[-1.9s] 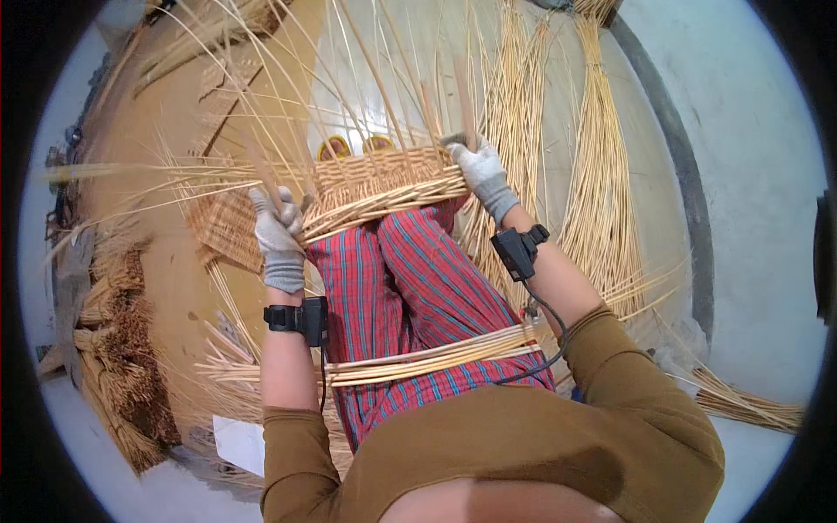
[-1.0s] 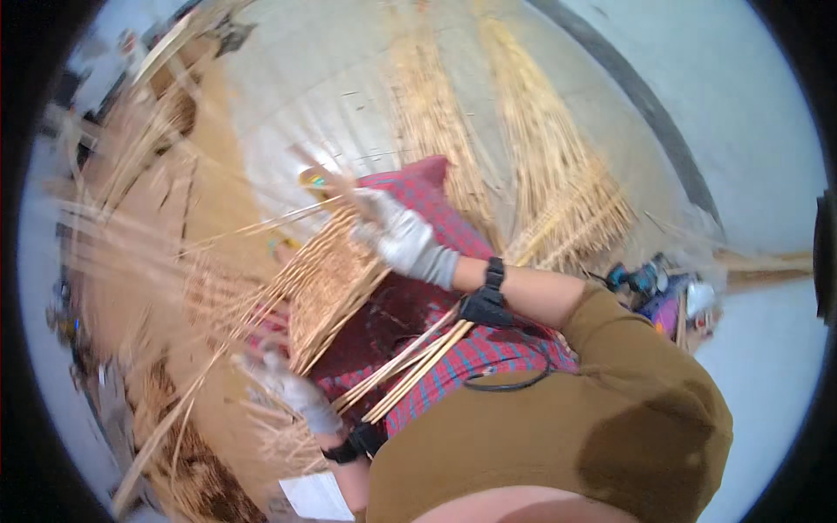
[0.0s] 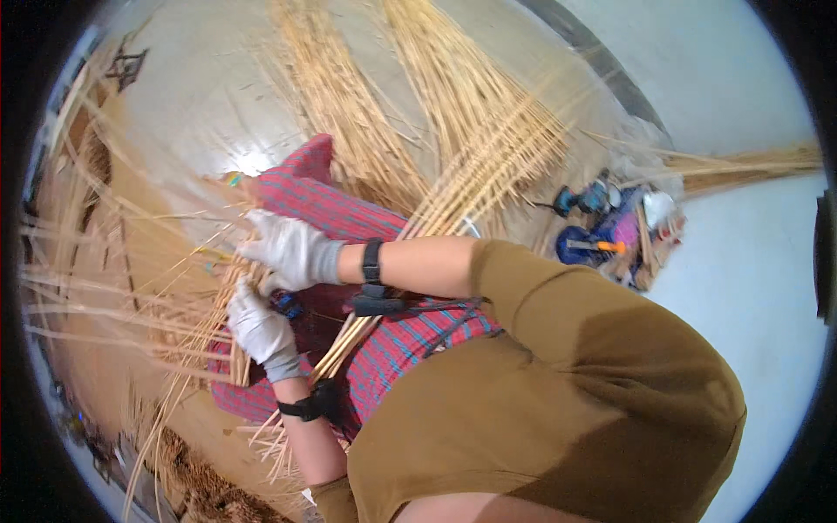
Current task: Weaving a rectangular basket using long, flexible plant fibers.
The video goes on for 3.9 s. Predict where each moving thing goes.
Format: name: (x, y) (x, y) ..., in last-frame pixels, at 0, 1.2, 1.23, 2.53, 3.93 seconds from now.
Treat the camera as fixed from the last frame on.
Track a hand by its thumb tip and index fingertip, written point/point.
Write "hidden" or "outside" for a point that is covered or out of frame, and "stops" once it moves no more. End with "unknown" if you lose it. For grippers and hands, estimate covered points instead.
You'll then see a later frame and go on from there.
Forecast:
rectangular wicker basket: (238, 307) (231, 317) (231, 315) (255, 299) (246, 318)
long willow rod: hidden (196, 265) (197, 226) (353, 98) (265, 175)
left hand: (259, 294)/(243, 276) (221, 388)/(220, 385) (227, 377)/(228, 374) (274, 240)/(272, 242) (278, 251)/(225, 239)
right hand: (266, 295)/(244, 249) (295, 191)/(283, 177) (290, 211)/(276, 196) (321, 132)/(325, 125) (262, 170)/(255, 156)

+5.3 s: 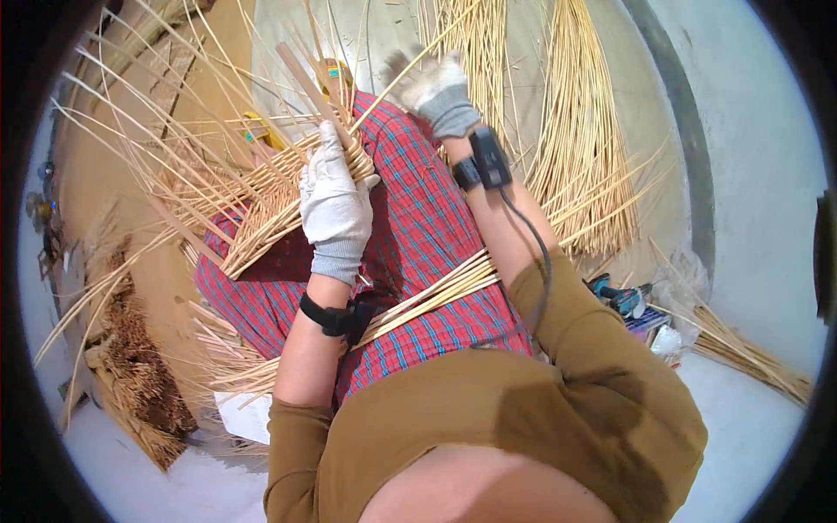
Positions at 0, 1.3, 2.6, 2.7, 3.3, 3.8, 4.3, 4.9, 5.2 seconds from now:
small bunch of willow rods: (432, 294) (432, 294) (457, 264) (398, 296) (320, 325) stops
long willow rod: (412, 63) (249, 139) hidden hidden hidden hidden hidden hidden hidden
long willow rod: hidden hidden (438, 164) (391, 207) (359, 147) (448, 114) (244, 85) (390, 102) (378, 124)
left hand: (370, 177)/(320, 121) (278, 103)/(281, 103) (312, 256)/(312, 250) (316, 262)/(314, 253) (242, 229)/(253, 229) (311, 167)/(323, 174) (322, 168)/(331, 185) (320, 160)/(317, 168) (307, 137)/(295, 151)
right hand: (457, 53)/(422, 53) (326, 155)/(343, 132) (362, 283)/(354, 285) (348, 267)/(333, 269) (434, 109)/(433, 108) (427, 120)/(429, 118) (269, 89)/(270, 81) (406, 93)/(391, 115) (394, 86)/(372, 105)

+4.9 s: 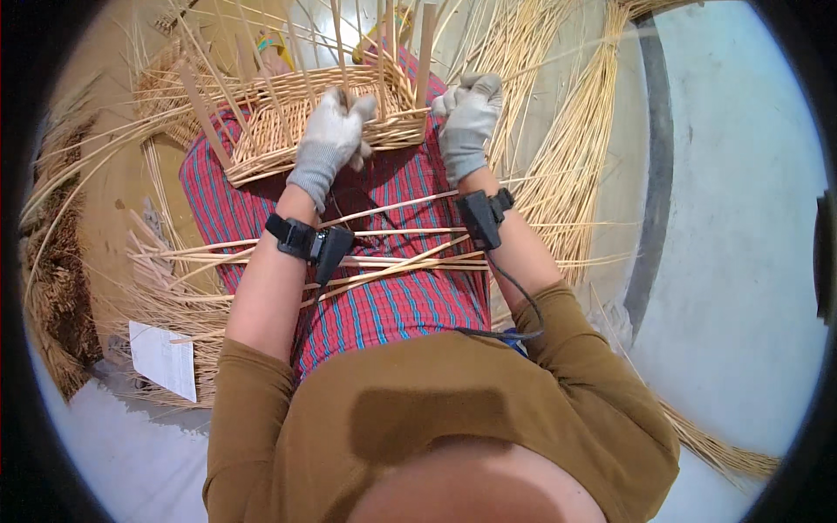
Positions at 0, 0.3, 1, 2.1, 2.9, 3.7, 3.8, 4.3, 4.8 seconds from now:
long willow rod: (490, 85) (486, 97) (504, 82) (504, 82) (540, 73) (516, 56) stops
long willow rod: hidden hidden (448, 111) outside (554, 84) (545, 85) stops
left hand: (374, 100)/(357, 108) (373, 73)/(346, 82) (309, 182)/(314, 191) (334, 118)/(336, 120) (318, 78)/(311, 70) (373, 130)/(356, 92) (347, 160)/(354, 108) (367, 150)/(352, 118) (329, 162)/(341, 101)
right hand: (491, 83)/(465, 93) (493, 73)/(463, 77) (441, 117)/(431, 106) (284, 18)/outside (491, 83)/(498, 80) (386, 67)/(375, 51) (338, 78)/(337, 55) (321, 60)/(308, 75) (360, 78)/(376, 33)

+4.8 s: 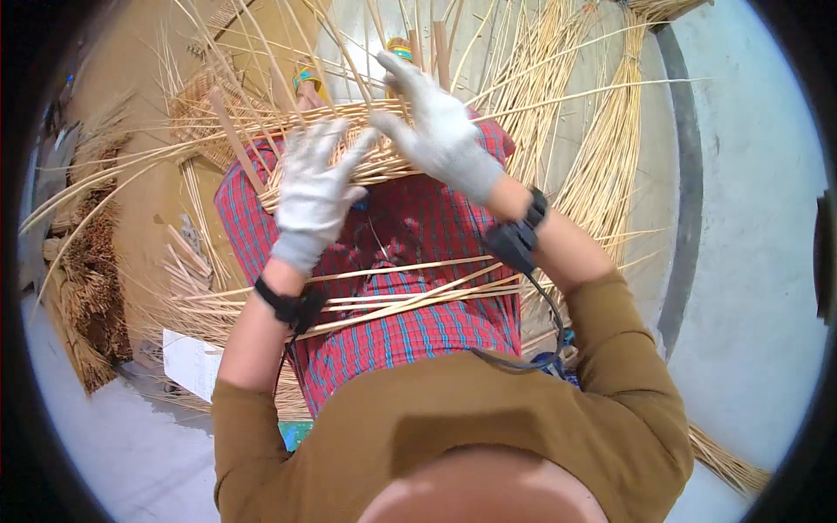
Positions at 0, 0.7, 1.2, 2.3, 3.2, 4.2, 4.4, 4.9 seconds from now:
rectangular wicker basket: (356, 152) (359, 158) (359, 164) (359, 164) (359, 164) (343, 158) (341, 161) (361, 152)
small bunch of willow rods: (412, 292) (412, 292) (402, 306) (408, 286) stops
long willow rod: (523, 73) (523, 73) (523, 73) (523, 73) (523, 73) (404, 147) (212, 259) (195, 164)
blue tape measure: (361, 204) hidden hidden (491, 49) (448, 117) hidden hidden hidden
left hand: (358, 191)/(366, 133) (329, 232)/(323, 195) (373, 330)/(378, 303) (214, 122)/(224, 112) (187, 133)/(179, 116) (441, 158)/(438, 111) (385, 146)/(366, 124) (385, 76)/(381, 72)
right hand: (381, 110)/(395, 65) (398, 238)/(383, 217) (371, 211)/(365, 202) (476, 54)/(474, 41) (441, 128)/(424, 74) (437, 189)/(441, 189) (370, 165)/(336, 146) (412, 142)/(438, 125)

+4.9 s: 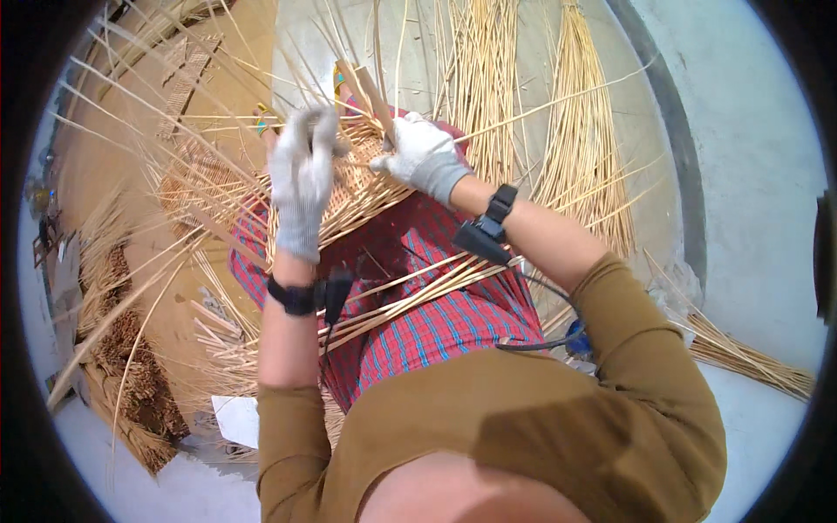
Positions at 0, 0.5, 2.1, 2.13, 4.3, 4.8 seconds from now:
small bunch of willow rods: (412, 293) (412, 293) (412, 293) (412, 293) (357, 302) (434, 285)
long willow rod: (530, 112) (530, 112) (343, 4) outside (507, 108) (507, 108)
long willow rod: hidden hidden hidden hidden (363, 290) (372, 261)
left hand: (328, 118)/(326, 114) (341, 173)/(343, 157) (370, 250)/(352, 206) (370, 251)/(353, 208) (287, 419)/(284, 421) (273, 419)/(263, 428)
right hand: (377, 163)/(396, 140) (379, 139)/(402, 113) outside/(318, 17) outside/(326, 19) (425, 298)/(423, 285) (415, 260)/(407, 253)

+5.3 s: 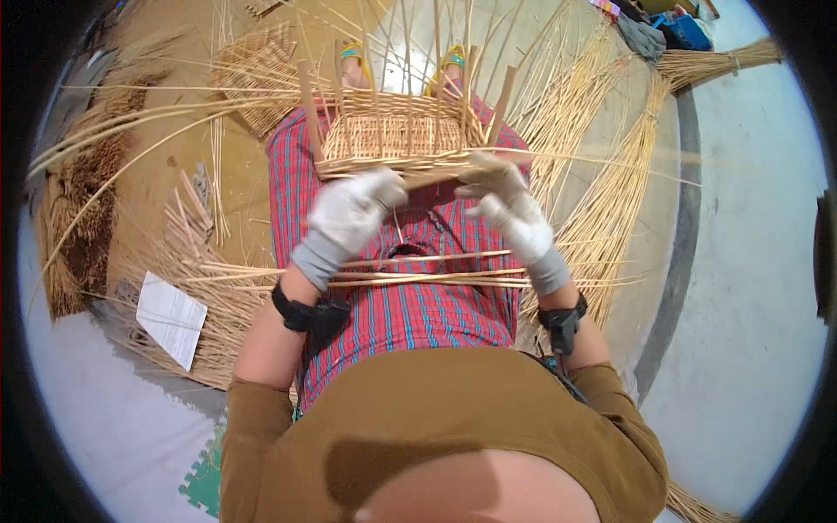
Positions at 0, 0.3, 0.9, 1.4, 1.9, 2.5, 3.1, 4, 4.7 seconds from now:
rectangular wicker basket: (399, 139) (402, 137) (401, 138) (400, 139) (400, 138) (401, 140) (397, 139) (356, 133) (408, 138)
long willow rod: (575, 158) (575, 158) (575, 158) (575, 158) (575, 158) (599, 148) (538, 118) (586, 97) (586, 97)
long willow rod: (517, 166) (572, 159) (574, 175) (427, 16) (537, 144) (591, 153) (608, 146) stops
left hand: (397, 192)/(394, 192) (343, 166)/(340, 170) (429, 146)/(416, 150) (413, 142)/(415, 152) (433, 146)/(426, 153) (451, 122)/(443, 110) (470, 143)/(463, 148) (395, 162)/(384, 141) (410, 217)/(410, 192)
right hand: (482, 195)/(474, 167) (550, 148)/(548, 148) (533, 165)/(534, 164) (407, 41)/(405, 14) (543, 152)/(508, 156) (546, 148)/(553, 145) (528, 114)/(537, 108) (396, 89)/(403, 79) (462, 150)/(457, 132)

